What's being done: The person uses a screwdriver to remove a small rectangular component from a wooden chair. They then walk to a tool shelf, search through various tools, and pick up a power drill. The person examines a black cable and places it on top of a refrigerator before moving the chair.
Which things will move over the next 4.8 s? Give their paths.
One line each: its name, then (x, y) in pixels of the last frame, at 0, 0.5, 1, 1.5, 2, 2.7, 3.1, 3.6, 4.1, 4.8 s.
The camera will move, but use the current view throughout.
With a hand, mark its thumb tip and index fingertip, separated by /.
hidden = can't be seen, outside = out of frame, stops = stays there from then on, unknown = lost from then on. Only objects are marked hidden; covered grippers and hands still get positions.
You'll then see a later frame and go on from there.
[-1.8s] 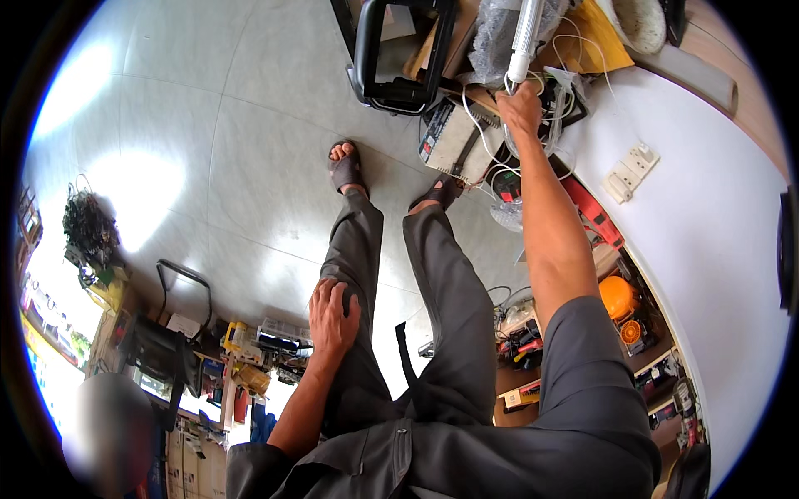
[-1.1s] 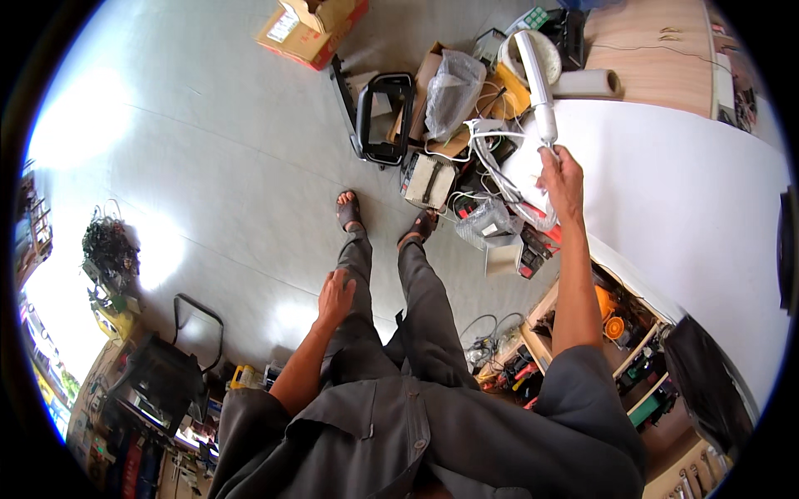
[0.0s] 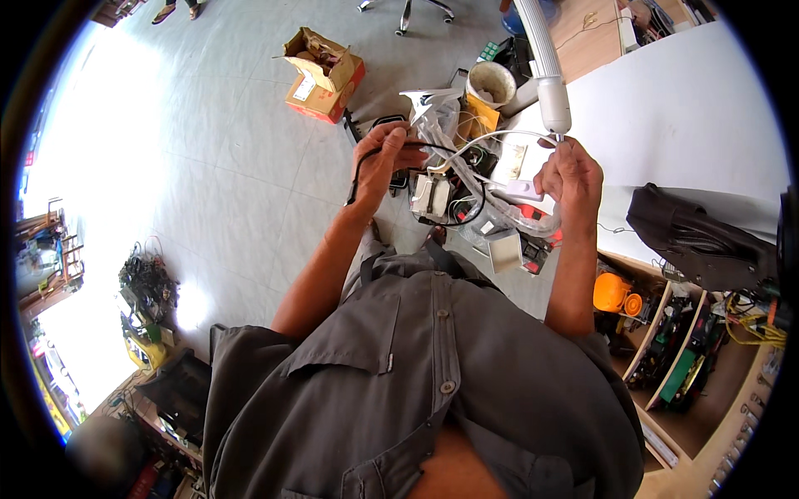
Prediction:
white clip-on tube lamp with cord: (554, 106) (550, 94) (558, 81) (560, 77) (549, 80) (509, 126) (518, 132) (507, 144) (492, 156) (502, 132)
short black cable: (454, 153) (448, 138) (454, 135) (441, 129) (455, 131) (459, 89) (414, 90) (419, 142) (443, 171) (331, 246)
left hand: (401, 131)/(409, 127) (380, 128)/(398, 131) (379, 136)/(398, 138) (384, 139)/(397, 137) (391, 138)/(404, 133) (386, 89)/(408, 79) (332, 95)/(344, 82) (336, 135)/(344, 118) (392, 150)/(416, 147) (313, 214)/(323, 213)
right hand: (562, 145)/(543, 150) (564, 130)/(551, 152) (576, 119)/(550, 122) (582, 118)/(557, 120) (571, 119)/(559, 142) (537, 157)/(534, 184) (545, 163)/(531, 182) (531, 173)/(521, 190) (511, 184)/(505, 200) (510, 157)/(501, 164)

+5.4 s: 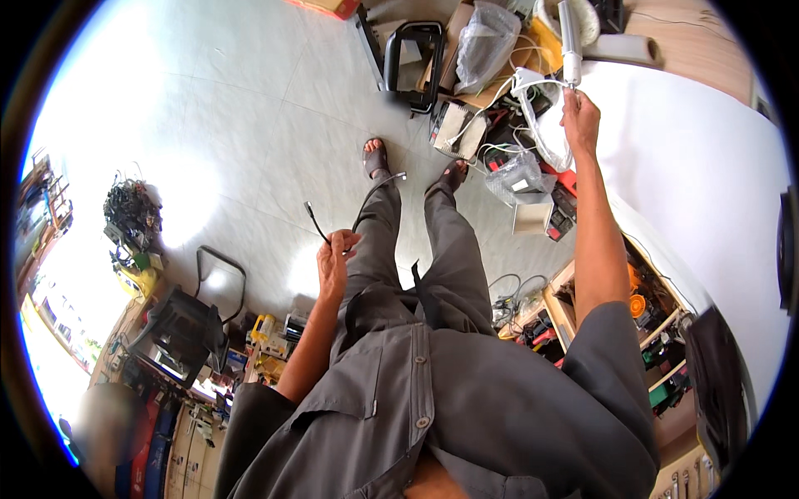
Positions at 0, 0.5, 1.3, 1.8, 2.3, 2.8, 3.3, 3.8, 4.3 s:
white clip-on tube lamp with cord: (572, 67) (507, 58) (465, 80) (465, 80) (465, 80) (465, 80) hidden hidden hidden
short black cable: (357, 217) (355, 209) (378, 239) (414, 256) (308, 275) (188, 294) (102, 189) (64, 99) hidden
left hand: (336, 233)/(350, 234) (356, 239)/(369, 243) (349, 238)/(368, 238) (356, 249)/(387, 243) (238, 260)/(260, 245) (134, 277)/(148, 258) (73, 179)/(84, 159) unknown
right hand: (565, 90)/(562, 101) (502, 77)/(509, 79) (450, 143)/(454, 144) (432, 154)/(419, 165) (304, 124)/(305, 139) (124, 202)/(143, 204) (77, 112)/(92, 119) unknown

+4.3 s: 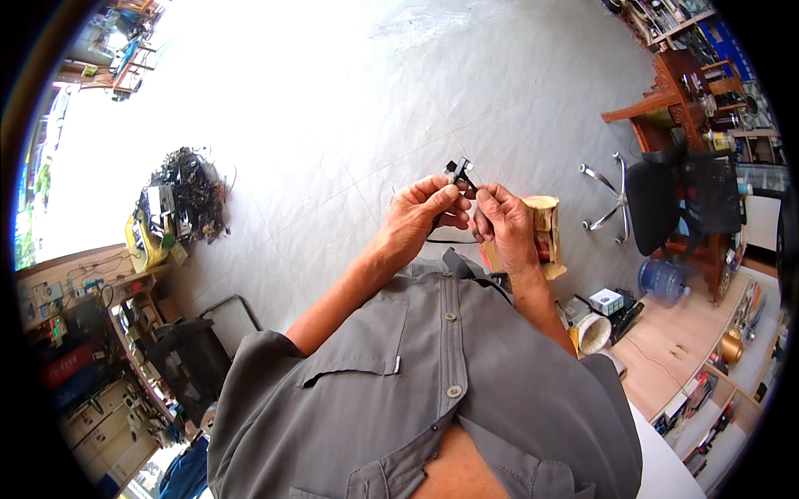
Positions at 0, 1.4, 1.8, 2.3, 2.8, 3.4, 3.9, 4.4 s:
short black cable: (452, 241) (575, 5) outside outside outside (673, 9) (686, 34) (707, 54)
left hand: (452, 184)/(463, 188) outside outside outside outside outside/(661, 5) (684, 23)/(681, 27) (707, 48)/(704, 48)
right hand: (482, 192)/(470, 199) (588, 11)/(584, 15) outside (655, 4)/(644, 1) (679, 8)/(672, 5) (690, 20)/(683, 16) (699, 52)/(696, 49) (715, 63)/(710, 60)

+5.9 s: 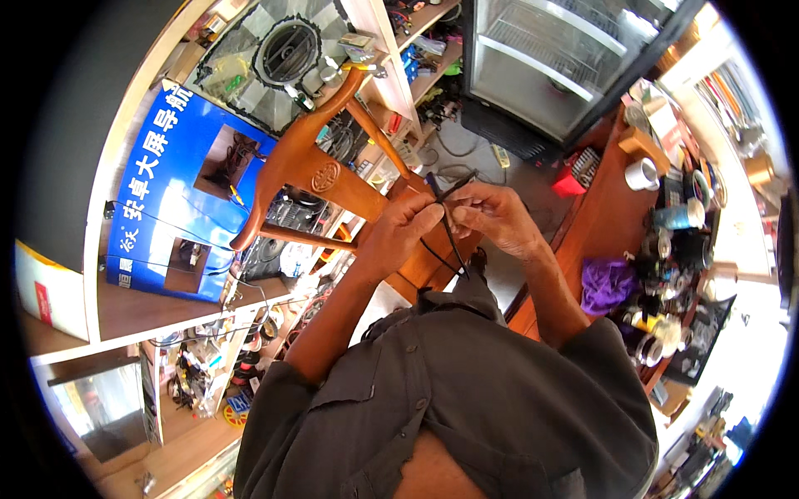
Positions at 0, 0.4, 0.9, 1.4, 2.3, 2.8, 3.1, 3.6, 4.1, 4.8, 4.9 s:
short black cable: (449, 235) (458, 185) (457, 159) outside hidden hidden hidden hidden hidden hidden hidden
left hand: (437, 210)/(442, 220) (461, 130)/(459, 160) (489, 112)/(477, 150) outside unknown
right hand: (456, 212)/(446, 204) (531, 134)/(525, 75) (509, 111)/(488, 82) unknown

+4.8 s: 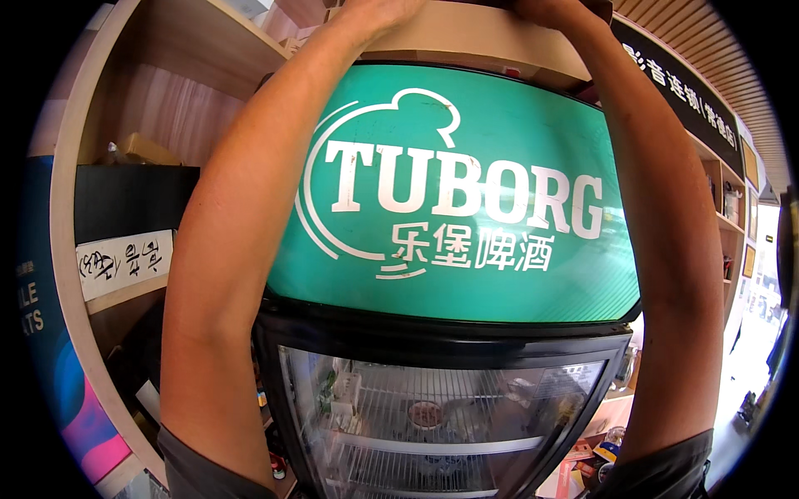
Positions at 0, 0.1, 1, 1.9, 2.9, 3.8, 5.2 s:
left hand: outside outside outside outside/(301, 3) (309, 15)/(304, 22) (332, 38)/(316, 23) (234, 430)/(202, 405)
right hand: (517, 6)/(515, 8) (503, 7)/(508, 11) (607, 35)/(612, 28) (631, 21)/(619, 26) (622, 52)/(619, 45) (593, 58)/(586, 37) (599, 453)/(586, 445)

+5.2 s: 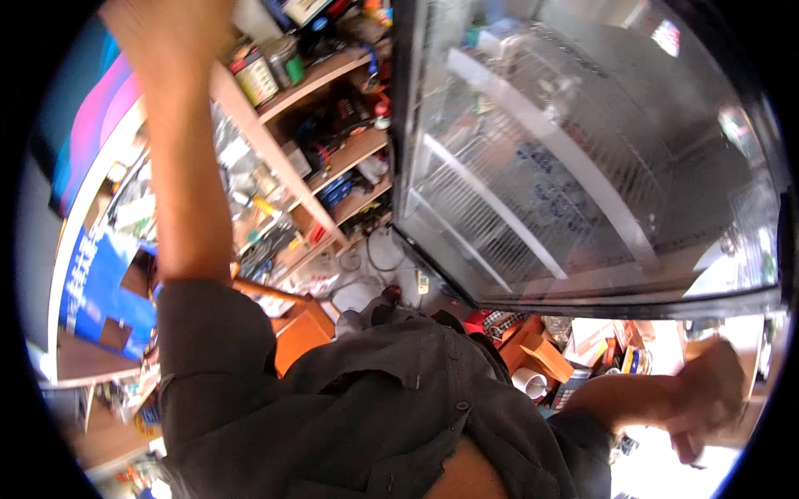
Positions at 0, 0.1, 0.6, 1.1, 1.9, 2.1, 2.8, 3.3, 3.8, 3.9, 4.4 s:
wooden chair with carved backrest: (290, 327) (290, 327) (290, 327) (290, 327) (267, 353) (271, 349) (266, 350) (257, 351) (269, 349) (272, 349) (250, 351)
left hand: outside (331, 83)/(319, 56) (340, 377)/(337, 378) (332, 377)/(334, 376) (387, 426)/(385, 424) (384, 435)/(382, 432) (319, 468)/(313, 471) (306, 465)/(310, 466) stops
right hand: (703, 383)/(706, 353) (597, 338)/(593, 310) (444, 342)/(444, 338) (446, 335)/(441, 331) (254, 292)/(247, 288) (216, 289)/(203, 276) (227, 283)/(222, 266) (239, 264)/(238, 247) (247, 246)/(248, 227) (247, 244)/(245, 226) (207, 259)/(203, 245)

